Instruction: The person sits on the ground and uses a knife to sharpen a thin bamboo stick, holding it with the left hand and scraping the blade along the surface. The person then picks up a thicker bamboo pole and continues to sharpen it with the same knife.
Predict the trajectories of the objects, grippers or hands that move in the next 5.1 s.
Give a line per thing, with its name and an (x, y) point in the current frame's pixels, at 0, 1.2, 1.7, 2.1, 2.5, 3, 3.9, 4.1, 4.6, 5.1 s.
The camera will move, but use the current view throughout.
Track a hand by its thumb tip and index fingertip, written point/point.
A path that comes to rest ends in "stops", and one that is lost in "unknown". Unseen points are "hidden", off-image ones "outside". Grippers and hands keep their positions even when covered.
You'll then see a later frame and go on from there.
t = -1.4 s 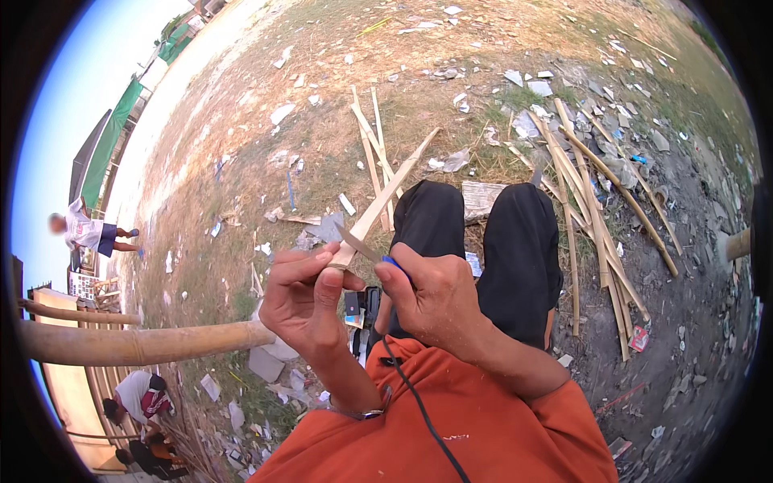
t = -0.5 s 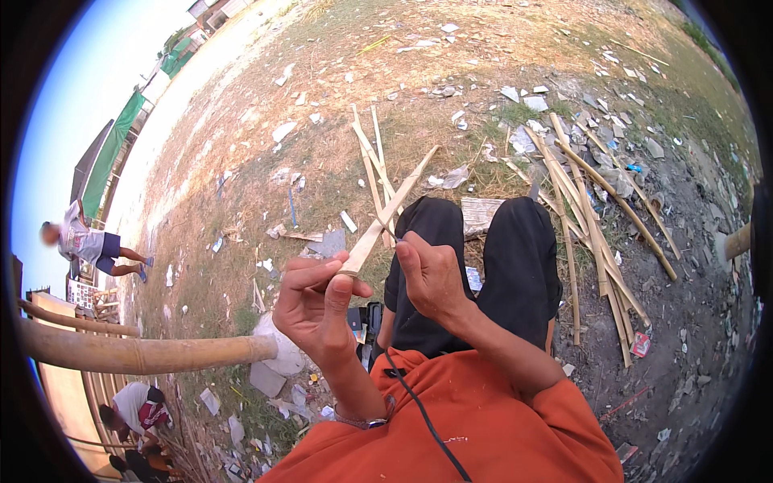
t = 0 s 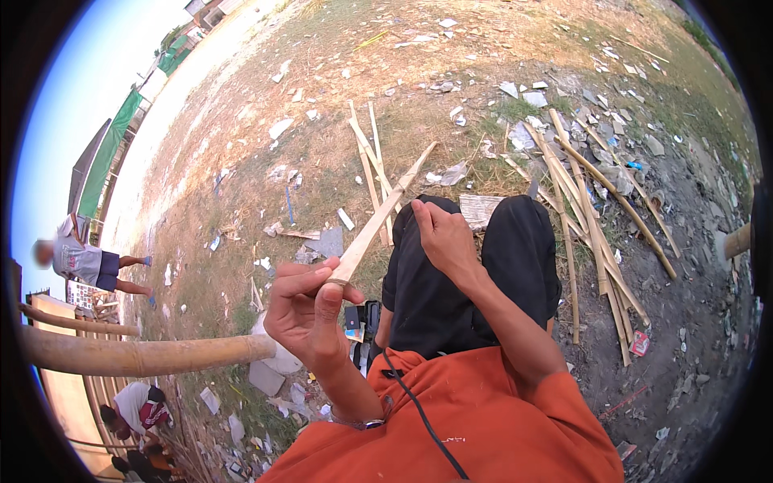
blue-handled knife: (412, 202) (396, 222) (400, 231) (417, 216) (435, 191) (421, 188) (399, 228) (394, 254) (398, 247) (409, 206)
thin flat bamboo stick: (393, 199) (391, 197) (419, 186) (449, 172) (450, 171) (418, 173) (404, 182) (406, 187) (416, 183) (415, 181)
left hand: (334, 286)/(324, 274) (323, 284)/(316, 263) (335, 271)/(327, 250) (356, 255)/(345, 228) (366, 276)/(352, 247) (343, 273)/(329, 250) (338, 272)/(330, 250) (342, 269)/(334, 252) (346, 271)/(337, 254) (342, 266)/(336, 251)
right hand: (417, 208)/(423, 226) (403, 231)/(415, 248) (404, 238)/(403, 251) (427, 215)/(424, 231) (440, 197)/(440, 211) (423, 197)/(425, 210) (404, 238)/(415, 257) (399, 264)/(410, 278) (405, 253)/(413, 269) (411, 216)/(420, 232)

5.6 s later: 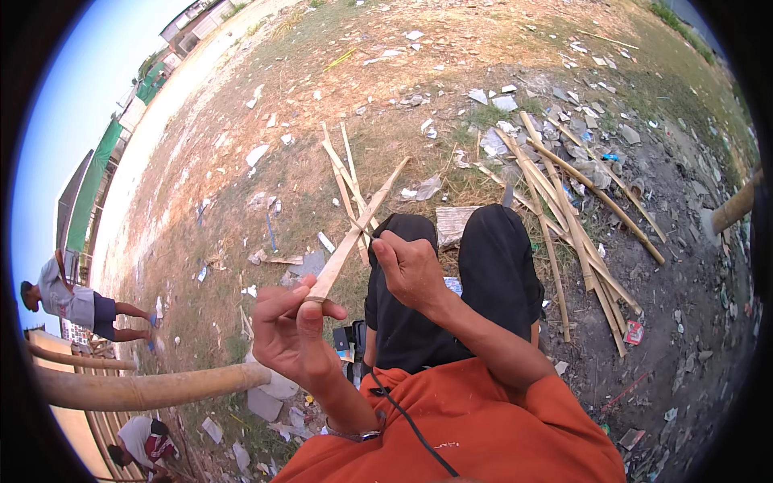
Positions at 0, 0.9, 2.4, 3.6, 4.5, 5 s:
blue-handled knife: (371, 237) (424, 206) (374, 246) (367, 235) (369, 247) (355, 295)
right hand: (374, 244)/(383, 255) (419, 204)/(430, 213) (382, 243)/(392, 260) (375, 240)/(385, 255) (378, 255)/(390, 269) (361, 305)/(376, 316)

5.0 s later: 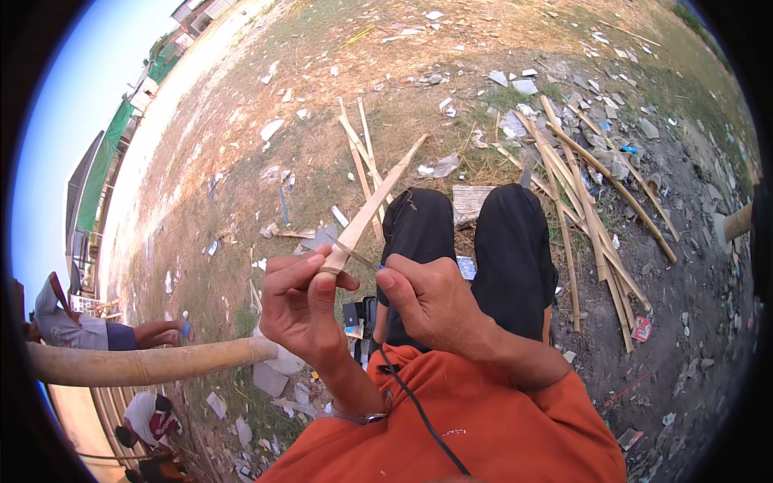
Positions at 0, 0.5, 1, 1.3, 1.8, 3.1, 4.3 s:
blue-handled knife: (372, 266) (385, 218) (387, 209) (401, 203) (393, 225) (383, 236) (389, 204)
left hand: (319, 276)/(313, 260) (300, 278)/(297, 260) (310, 277)/(304, 261) (323, 278)/(312, 263) (308, 272)/(302, 256) (321, 276)/(314, 271) (317, 271)/(309, 262)
right hand: (378, 276)/(392, 290) (394, 224)/(405, 239) (394, 214)/(404, 230) (406, 207)/(416, 225) (394, 231)/(410, 250) (381, 245)/(400, 255) (388, 218)/(405, 230)

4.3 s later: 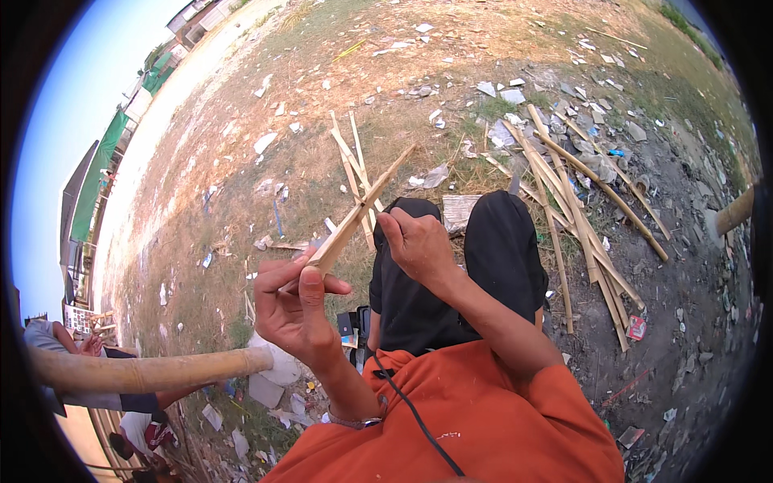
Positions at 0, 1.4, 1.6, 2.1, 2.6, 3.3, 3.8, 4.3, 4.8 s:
blue-handled knife: (377, 211) (376, 225) (381, 202) (398, 193) (396, 188) (370, 237) (388, 220) (373, 247) (376, 246)
left hand: (309, 271)/(302, 264) (317, 271)/(314, 260) (312, 271)/(307, 259) (311, 266)/(308, 255) (288, 268)/(283, 265) (309, 259)/(299, 254) (328, 263)/(319, 252) (321, 265)/(316, 254) (325, 272)/(320, 261)
right hand: (376, 225)/(393, 236) (381, 224)/(391, 240) (389, 210)/(403, 225) (400, 194)/(411, 208) (394, 192)/(406, 202) (377, 244)/(390, 264) (394, 236)/(406, 257) (383, 251)/(396, 270) (383, 258)/(394, 271)

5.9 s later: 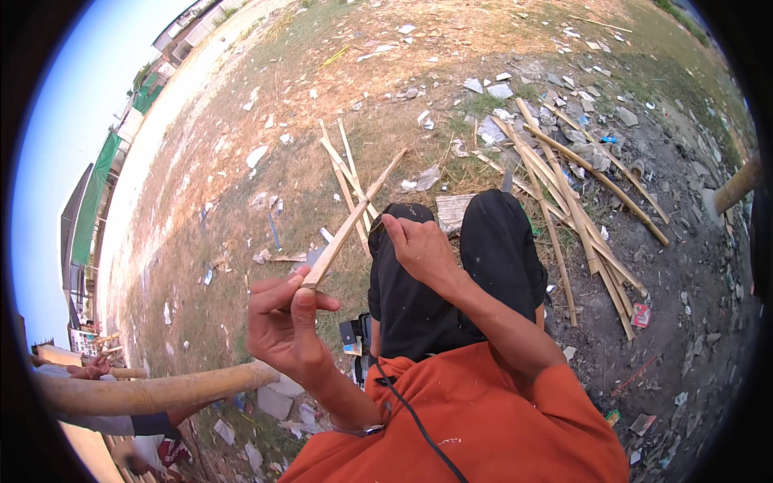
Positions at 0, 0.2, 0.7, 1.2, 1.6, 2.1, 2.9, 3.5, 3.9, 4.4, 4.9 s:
blue-handled knife: (380, 215) (374, 225) (433, 206) (462, 218) (379, 270) (377, 245) (382, 212) (383, 215) (384, 218) (370, 267) (388, 213)
thin flat bamboo stick: (361, 205) (365, 205) (360, 207) (356, 203) (341, 188) (337, 174) (339, 194) (330, 197) (339, 205) (349, 195) (350, 192)
left hand: (302, 293)/(298, 282) (305, 298)/(301, 286) (303, 310)/(295, 295) (332, 314)/(314, 294) (337, 309)/(303, 289) (320, 300)/(295, 278) (296, 288)/(279, 279) (285, 260)/(267, 254) (308, 279)/(300, 264) (315, 278)/(307, 266) (301, 279)/(292, 265)
right hand: (387, 219)/(397, 235) (382, 228)/(392, 244) (424, 197)/(436, 212) (457, 234)/(448, 241) (386, 279)/(387, 267) (380, 253)/(385, 248) (384, 221)/(392, 221) (430, 195)/(431, 193) (390, 239)/(392, 235) (374, 273)/(382, 269) (385, 225)/(395, 225)

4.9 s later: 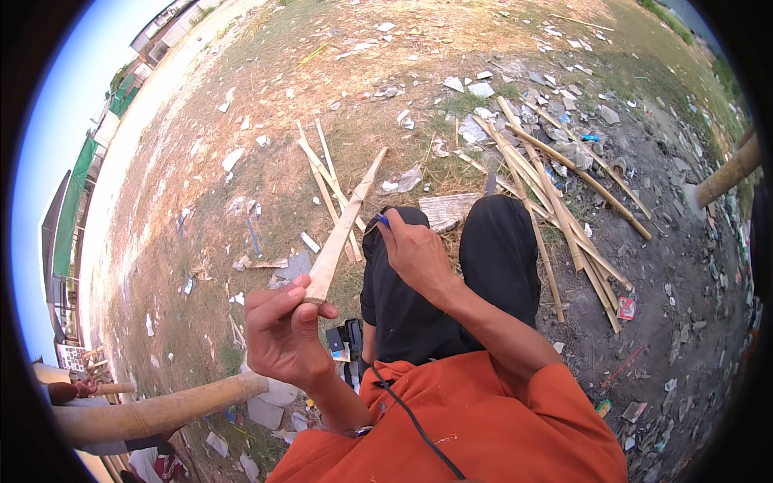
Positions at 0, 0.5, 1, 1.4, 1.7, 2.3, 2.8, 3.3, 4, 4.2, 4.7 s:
blue-handled knife: (379, 217) (367, 214) (391, 250) (356, 222) (428, 197) (554, 221) (560, 230) (568, 302) (527, 161) (508, 158) (449, 184)
thin flat bamboo stick: (354, 205) (334, 197) (370, 230) (300, 177) (320, 188) stops
thicker bamboo pole: (547, 180) (547, 180) (547, 180) (547, 180) (547, 180) (547, 180) (542, 184) (505, 162) (400, 184) (387, 193) (327, 216)
left hand: (301, 301)/(289, 286) (265, 299)/(256, 288) (374, 387)/(361, 360) (327, 346)/(315, 334) (317, 319)/(311, 314) (393, 282)/(370, 261) (401, 244)/(409, 239) (393, 185)/(396, 183) (216, 169)/(224, 149) (243, 231)/(279, 241) (221, 236)/(219, 202)
right hand: (376, 230)/(386, 229) (355, 219)/(355, 234) (382, 258)/(358, 266) (343, 224)/(343, 236) (411, 209)/(409, 223) (550, 230)/(558, 227) (551, 244)/(555, 240) (546, 312)/(555, 296) (538, 163)/(535, 150) (518, 166)/(516, 152) (450, 205)/(454, 185)

